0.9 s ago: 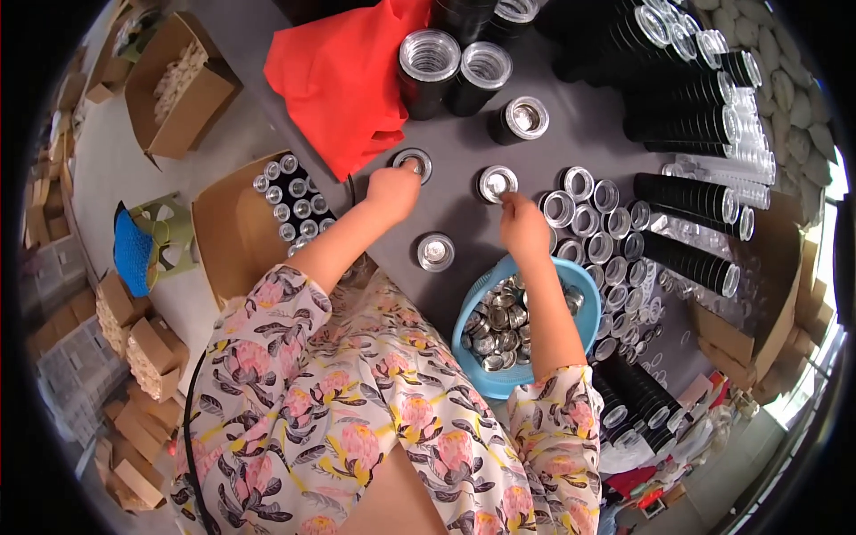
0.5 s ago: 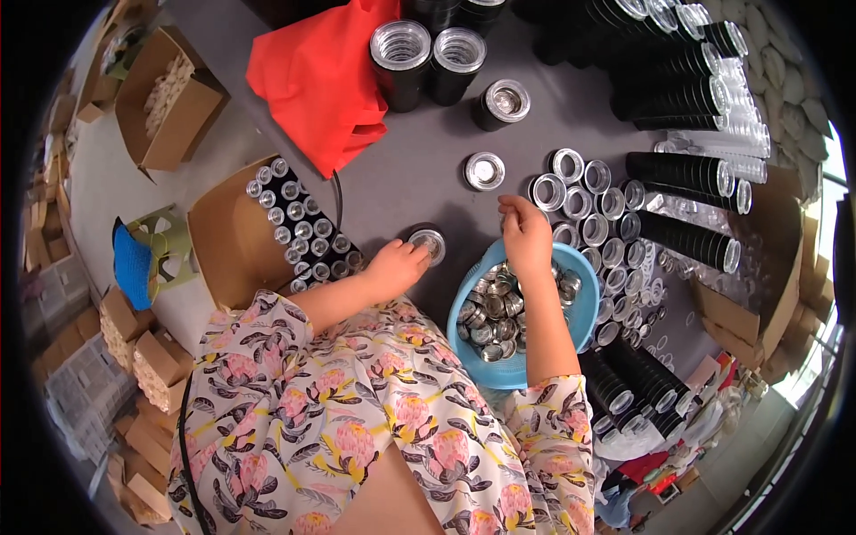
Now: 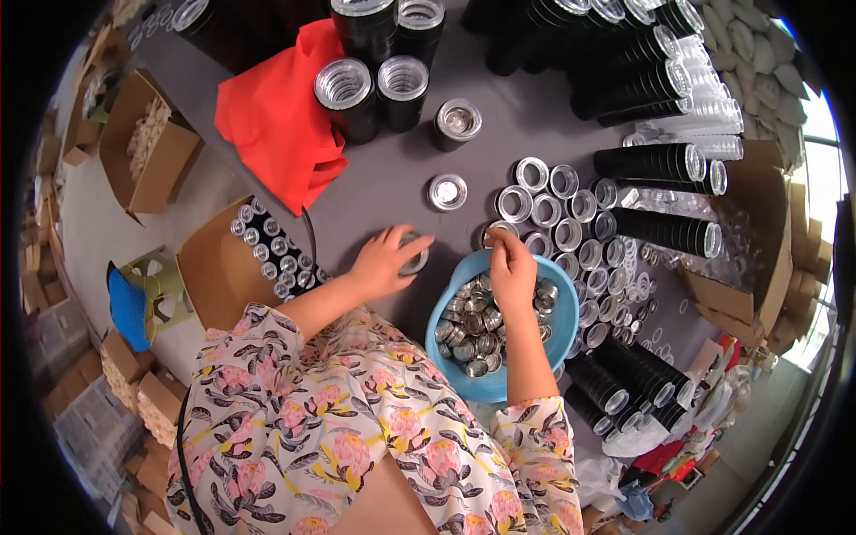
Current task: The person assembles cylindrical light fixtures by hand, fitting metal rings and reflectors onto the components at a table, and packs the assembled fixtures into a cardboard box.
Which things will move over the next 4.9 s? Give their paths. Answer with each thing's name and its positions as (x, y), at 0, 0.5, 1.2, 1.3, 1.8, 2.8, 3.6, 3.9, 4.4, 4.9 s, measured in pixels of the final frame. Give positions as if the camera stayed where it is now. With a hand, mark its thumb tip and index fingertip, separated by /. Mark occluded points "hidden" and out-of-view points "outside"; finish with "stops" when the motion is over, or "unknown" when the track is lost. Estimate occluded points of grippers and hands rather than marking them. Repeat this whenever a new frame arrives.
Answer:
black ring fixture with reflector: (412, 251) (451, 192) (444, 192) (445, 193) (442, 196) (390, 189) (379, 166) (398, 159) stops
black ring fixture with reflector: (412, 255) (449, 197) (439, 195) (439, 195) hidden hidden hidden hidden hidden hidden
short stack of black ring fixtures: (456, 123) (456, 123) (464, 119) (457, 120) (487, 139) (387, 183) (383, 159) (401, 155) stops
black ring with silver rim: hidden hidden hidden hidden (451, 125) (465, 125) (468, 147) (455, 203) (455, 191) (401, 227)
black ring with silver rim: hidden hidden hidden hidden hidden hidden hidden hidden (443, 188) (444, 226)
left hand: (410, 273)/(433, 237) (444, 220)/(470, 168) (444, 218)/(425, 153) (444, 217)/(426, 154) (454, 152)/(423, 103) (390, 186)/(372, 162) (363, 189)/(348, 168) (411, 221)/(405, 195) (411, 204)/(413, 189) (392, 260)/(395, 241)
right hand: (495, 244)/(489, 231) (490, 188)/(503, 166) (461, 130)/(484, 98) (453, 134)/(479, 95) (467, 157)/(499, 122) (401, 157)/(404, 156) (460, 180)/(474, 167) (448, 231)/(453, 205) (448, 217)/(447, 208) (415, 259)/(411, 245)

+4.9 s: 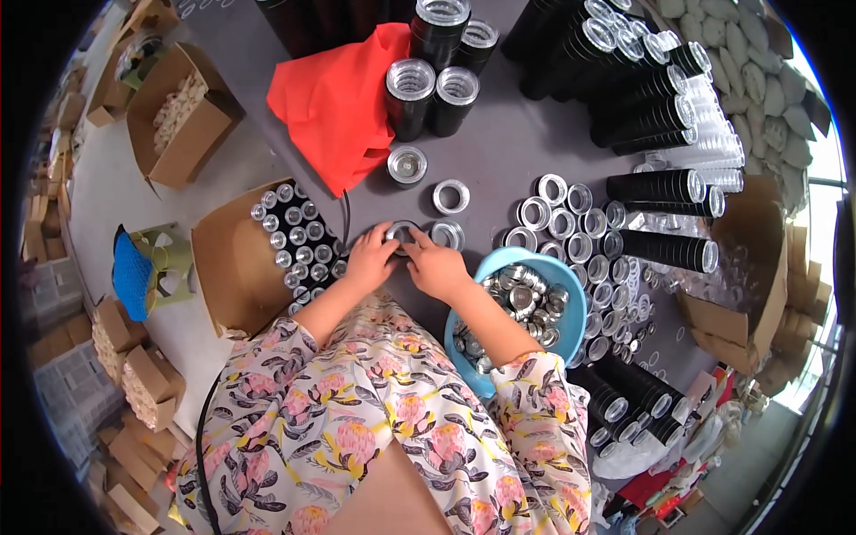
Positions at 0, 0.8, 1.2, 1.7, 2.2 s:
small metal reflector cup: hidden hidden hidden (495, 319) (391, 242)
small metal reflector cup: hidden hidden hidden (535, 304) (490, 271)
left hand: (393, 264)/(397, 246) (436, 265)/(446, 230) (473, 312)/(483, 305) (487, 313)/(496, 306) (391, 234)/(386, 229)
right hand: (413, 267)/(412, 252) (447, 240)/(447, 231) (507, 309)/(513, 298) (531, 305)/(532, 305) (481, 284)/(486, 282)

